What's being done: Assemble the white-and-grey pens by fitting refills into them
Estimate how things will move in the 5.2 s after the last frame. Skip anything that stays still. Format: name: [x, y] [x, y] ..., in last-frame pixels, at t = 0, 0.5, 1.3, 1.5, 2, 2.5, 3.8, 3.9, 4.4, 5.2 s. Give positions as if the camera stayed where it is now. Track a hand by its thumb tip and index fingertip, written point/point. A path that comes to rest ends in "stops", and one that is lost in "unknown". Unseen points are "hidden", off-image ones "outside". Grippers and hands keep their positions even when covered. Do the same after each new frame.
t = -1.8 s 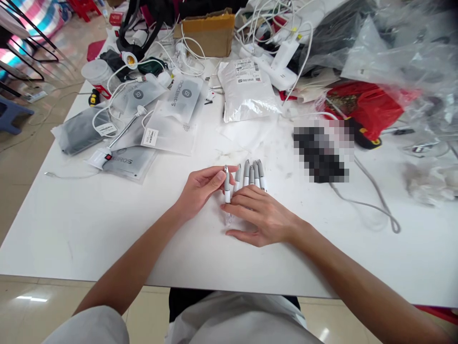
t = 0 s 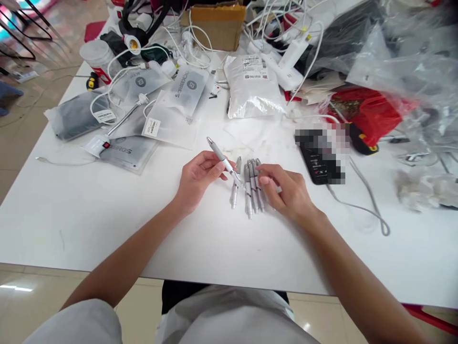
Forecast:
white-and-grey pen: [228, 164] [240, 174] [231, 184] [232, 183] [232, 183] [231, 185] [238, 181] [239, 181] [237, 186] [242, 180]
left hand: [228, 165]/[225, 163] [230, 168]/[239, 159] [232, 170]/[246, 173] [233, 171]/[247, 175] [229, 168]/[243, 164] [231, 172]/[227, 171] [225, 164]/[222, 169] [225, 164]/[222, 169] [227, 169]/[222, 166] [229, 167]/[225, 170]
right hand: [259, 180]/[256, 174] [249, 187]/[245, 181] [235, 213]/[224, 206] [234, 212]/[225, 206] [233, 212]/[226, 209] [235, 208]/[226, 202] [243, 190]/[240, 185] [244, 189]/[241, 186] [244, 193]/[240, 196] [247, 188]/[243, 184]

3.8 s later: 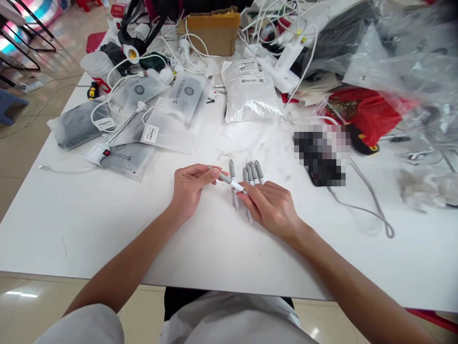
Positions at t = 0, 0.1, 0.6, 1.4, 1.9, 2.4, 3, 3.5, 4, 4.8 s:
left hand: [221, 169]/[219, 173] [222, 169]/[219, 174] [224, 174]/[220, 171] [226, 172]/[222, 175] [230, 176]/[222, 174] [231, 175]/[225, 177] [231, 173]/[222, 178] [233, 180]/[225, 173] [225, 169]/[230, 180] [222, 163]/[222, 177]
right hand: [241, 194]/[239, 189] [242, 193]/[239, 190] [242, 197]/[239, 200] [245, 191]/[241, 188] [249, 190]/[244, 182] [246, 191]/[236, 186] [245, 190]/[239, 178] [249, 188]/[241, 185] stops

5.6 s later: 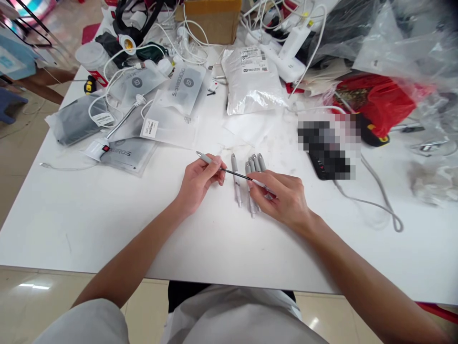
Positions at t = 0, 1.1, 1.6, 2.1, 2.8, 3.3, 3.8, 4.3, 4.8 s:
white-and-grey pen: [233, 173] [238, 178] [240, 181] stops
left hand: [223, 155]/[224, 171] [241, 180]/[242, 176] [244, 186]/[247, 178] [243, 187]/[246, 177] [243, 188]/[246, 176] [239, 176]/[241, 172] [241, 181]/[243, 175] stops

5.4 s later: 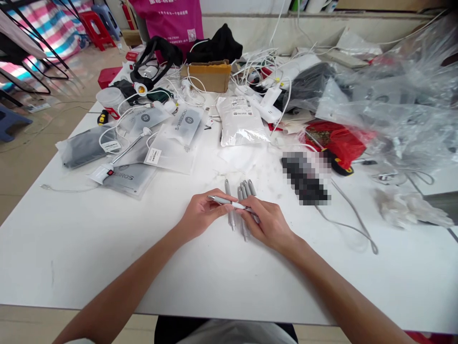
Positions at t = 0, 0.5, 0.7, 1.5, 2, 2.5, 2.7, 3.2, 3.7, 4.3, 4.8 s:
white-and-grey pen: [235, 204] [234, 205] [235, 204] [236, 202] [235, 202] [220, 214] [221, 214] [222, 217] [227, 220] [265, 203] [271, 206]
white-and-grey pen: [230, 204] [230, 204] [230, 204] [230, 204] [230, 204] [230, 204] [230, 204] [230, 204] [230, 204] [226, 206] [216, 198]
left hand: [235, 208]/[237, 203] [234, 207]/[237, 204] [233, 206]/[236, 202] [224, 194]/[225, 191] [221, 192]/[221, 191] [218, 188]/[225, 189] [220, 191]/[229, 192] [224, 195]/[232, 196] [227, 199]/[232, 198] [233, 210]/[232, 210] [216, 200]/[221, 190]
right hand: [240, 210]/[239, 209] [240, 210]/[240, 212] [240, 209]/[241, 209] [243, 206]/[240, 205] [242, 206]/[238, 208] [224, 247]/[217, 232] [225, 244]/[218, 235] [225, 245]/[219, 239] [223, 258]/[221, 235] [264, 195]/[258, 182] [267, 198]/[258, 183]

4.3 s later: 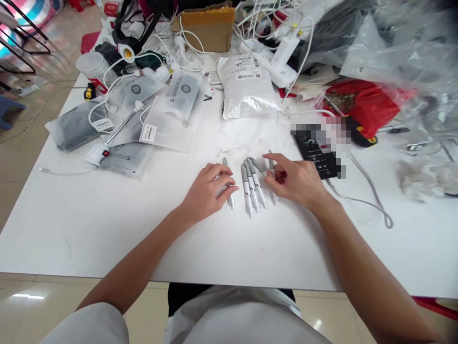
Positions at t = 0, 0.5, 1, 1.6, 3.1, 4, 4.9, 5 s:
white-and-grey pen: [273, 178] [279, 181] [262, 164] stops
white-and-grey pen: [229, 183] [218, 175] [216, 166] [235, 176] [247, 179] [242, 182] [234, 172] [234, 170]
left hand: [236, 187]/[235, 188] [219, 178]/[223, 168] [219, 164]/[222, 154] [234, 180]/[228, 172] [236, 181]/[227, 166] [239, 181]/[231, 175] [224, 162]/[218, 166] [222, 160]/[216, 164]
right hand: [270, 171]/[264, 158] [274, 174]/[265, 158] [270, 171]/[266, 156] [243, 192]/[240, 176] [247, 187]/[248, 188] [246, 186]/[244, 185] [253, 180]/[241, 170] [255, 179]/[242, 169]

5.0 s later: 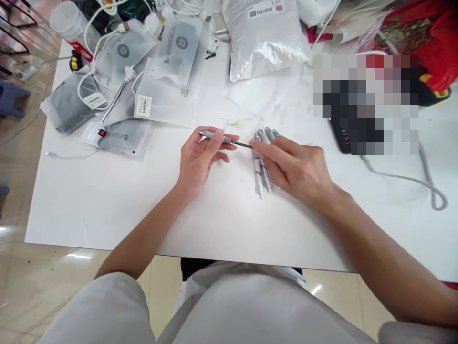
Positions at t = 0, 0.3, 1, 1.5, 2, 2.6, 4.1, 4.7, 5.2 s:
white-and-grey pen: [241, 144] [240, 142] [241, 140] [241, 142] [245, 149] [247, 156] stops
left hand: [226, 132]/[220, 139] [223, 129]/[218, 135] [218, 126]/[214, 133] [220, 126]/[215, 133] [241, 148]/[229, 141] [249, 155]/[243, 154] [252, 169]/[247, 156] stops
right hand: [267, 155]/[251, 144] [271, 154]/[250, 142] [266, 149]/[260, 145] [267, 149]/[260, 149] [262, 157]/[255, 155] [254, 165]/[248, 156] [253, 167]/[248, 157] [252, 167]/[250, 159] [255, 166]/[251, 162]

